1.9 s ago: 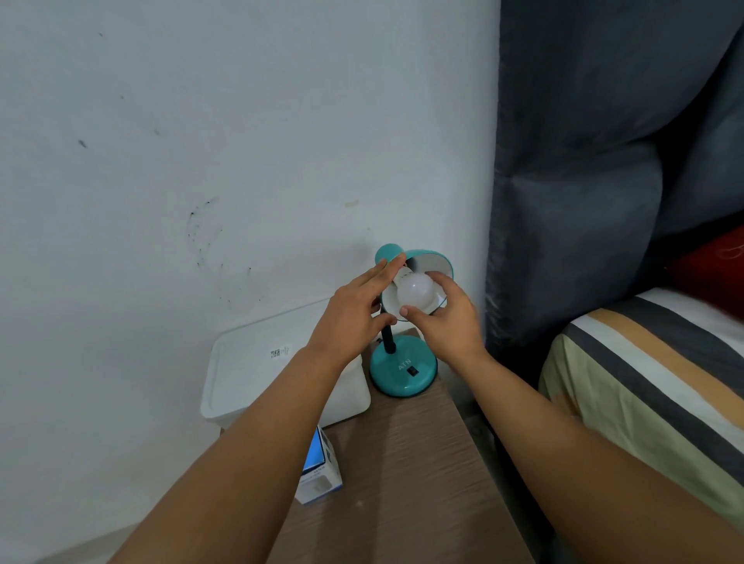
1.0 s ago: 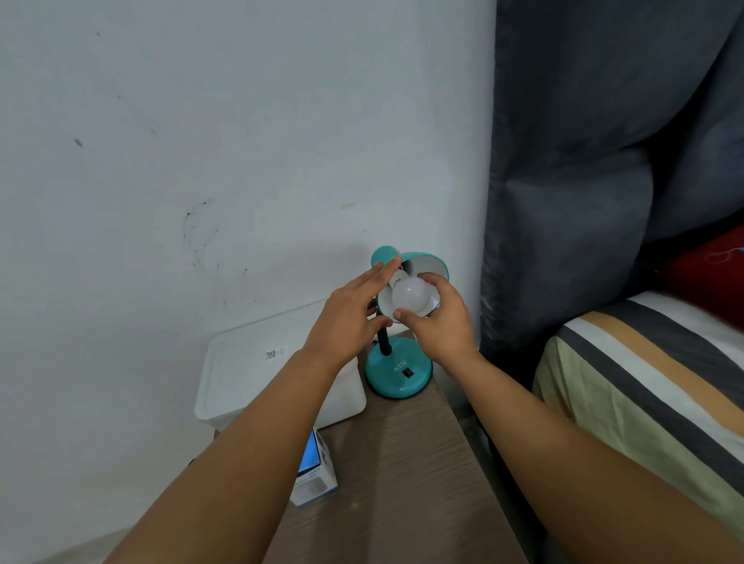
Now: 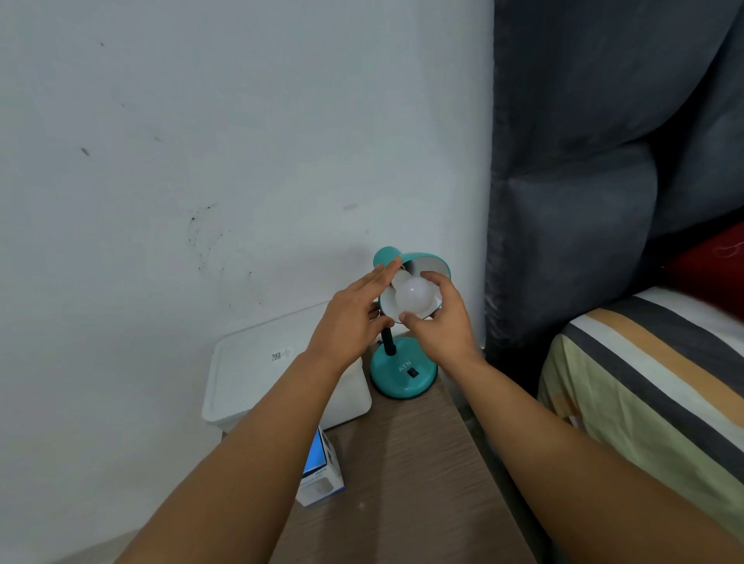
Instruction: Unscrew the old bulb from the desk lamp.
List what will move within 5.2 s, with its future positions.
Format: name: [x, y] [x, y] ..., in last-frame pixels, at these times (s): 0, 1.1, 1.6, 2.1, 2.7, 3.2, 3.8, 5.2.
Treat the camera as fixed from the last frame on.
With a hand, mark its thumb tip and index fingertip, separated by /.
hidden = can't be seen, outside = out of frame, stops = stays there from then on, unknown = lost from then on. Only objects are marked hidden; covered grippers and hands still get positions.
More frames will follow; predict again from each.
white light bulb: [413, 293] [411, 295] [411, 294] [414, 294] [412, 295] [413, 291] [416, 289] [459, 330]
left hand: [392, 319]/[398, 257] [393, 318]/[399, 257] [393, 316]/[398, 258] [393, 320]/[398, 258] [392, 316]/[396, 255] [394, 315]/[404, 247] [397, 319]/[407, 251] [386, 330]/[360, 270]
right hand: [398, 315]/[423, 276] [393, 307]/[421, 284] [394, 305]/[418, 282] [397, 315]/[424, 281] [393, 308]/[428, 279] [400, 304]/[426, 279] [412, 313]/[426, 271] [449, 350]/[474, 316]

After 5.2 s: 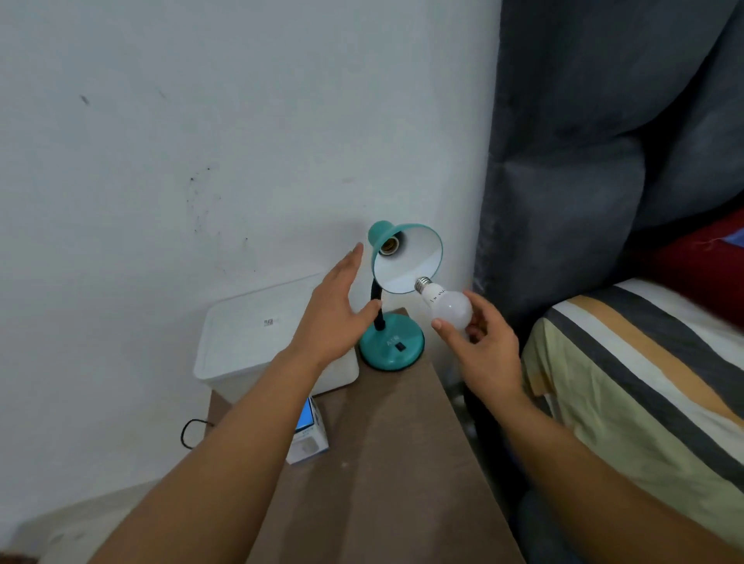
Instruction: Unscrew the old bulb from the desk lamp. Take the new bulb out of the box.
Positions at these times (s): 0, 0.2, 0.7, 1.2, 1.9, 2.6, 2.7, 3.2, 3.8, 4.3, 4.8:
white light bulb: [448, 305] [449, 351] [411, 397] [396, 387] [394, 391] stops
blue and white bulb carton: [308, 433] [308, 433] [308, 433] [308, 433] [308, 433] [308, 433] [308, 433] [294, 426] [289, 431] [290, 424] [289, 425]
left hand: [378, 301]/[356, 242] [372, 352]/[358, 305] [381, 430]/[366, 393] [382, 420]/[366, 391] [384, 436]/[369, 398] [279, 480]/[261, 454] [286, 471]/[253, 440] [285, 447]/[258, 407] [280, 443]/[255, 403] [292, 437]/[253, 379] [288, 438]/[252, 374]
right hand: [437, 322]/[462, 292] [440, 370]/[461, 339] [407, 415]/[423, 386] [391, 406]/[403, 377] [397, 412]/[417, 373] [314, 428]/[310, 394] [310, 428]/[303, 396] [305, 422]/[301, 401] [294, 385]/[296, 380] [290, 400]/[300, 387] [287, 426]/[298, 394]

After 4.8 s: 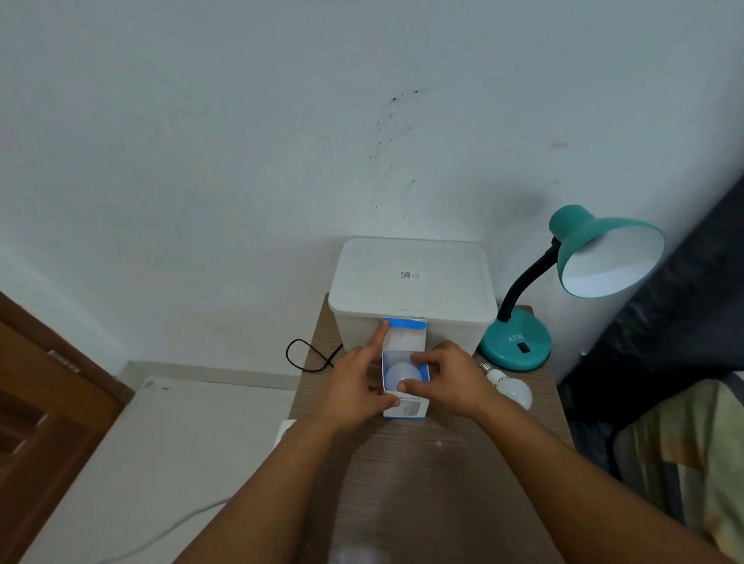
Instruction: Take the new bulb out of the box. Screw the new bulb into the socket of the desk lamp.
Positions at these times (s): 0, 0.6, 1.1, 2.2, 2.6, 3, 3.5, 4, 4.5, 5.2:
white light bulb: [402, 376] [403, 372] [438, 362] [494, 367] [565, 379] [672, 355] [642, 280] [619, 263] [609, 262] [610, 267]
blue and white bulb carton: [406, 383] [406, 380] [405, 376] [405, 377] [412, 382] [422, 384] stops
left hand: [400, 394]/[383, 319] [399, 395]/[387, 318] [400, 394]/[388, 328] [399, 394]/[394, 358] [414, 389]/[419, 353] [536, 355]/[543, 295] [569, 302]/[600, 214] [578, 292]/[612, 215] [565, 285]/[613, 217] [563, 286]/[609, 217]
right hand: [400, 382]/[411, 354] [399, 373]/[402, 362] [446, 364]/[439, 343] [503, 377]/[506, 339] [539, 414]/[568, 356] [623, 377]/[682, 330] [608, 300]/[652, 259] [586, 279]/[628, 244] [584, 284]/[628, 242] [574, 284]/[620, 251]

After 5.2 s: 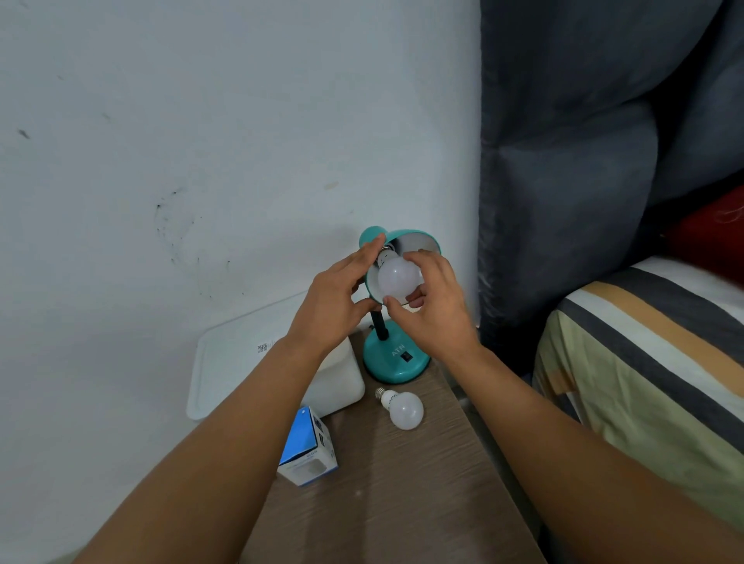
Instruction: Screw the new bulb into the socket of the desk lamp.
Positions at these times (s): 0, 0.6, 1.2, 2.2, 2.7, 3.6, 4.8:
right hand: [384, 300]/[406, 256] [396, 278]/[418, 247] [387, 292]/[411, 249] [392, 283]/[416, 259] [389, 287]/[424, 253] [392, 287]/[427, 251] [401, 271]/[415, 271]

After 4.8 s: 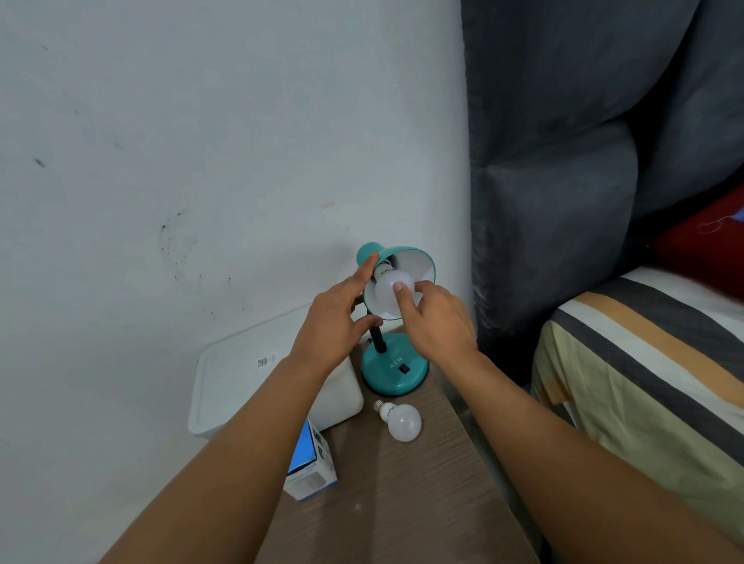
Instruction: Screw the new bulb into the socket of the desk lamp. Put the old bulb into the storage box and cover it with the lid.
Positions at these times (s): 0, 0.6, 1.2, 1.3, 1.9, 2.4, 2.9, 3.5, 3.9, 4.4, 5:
white storage box lid: [265, 363] [265, 363] [265, 363] [265, 363] [265, 363] [260, 366] [261, 362] [249, 379] [274, 482] outside outside
left hand: [382, 316]/[373, 251] [384, 314]/[373, 252] [384, 316]/[372, 253] [382, 318]/[372, 253] [298, 363]/[285, 326] [231, 422]/[182, 392] [232, 422]/[193, 385] [219, 454]/[163, 405] outside/[169, 523] outside outside
right hand: [396, 284]/[410, 284] [383, 301]/[413, 271] [386, 294]/[409, 279] [386, 295]/[412, 273] [364, 365]/[363, 343] [303, 398]/[324, 331] [308, 392]/[329, 323] [305, 421]/[333, 332] [354, 543]/[372, 416] outside/[438, 511] outside/[442, 526]

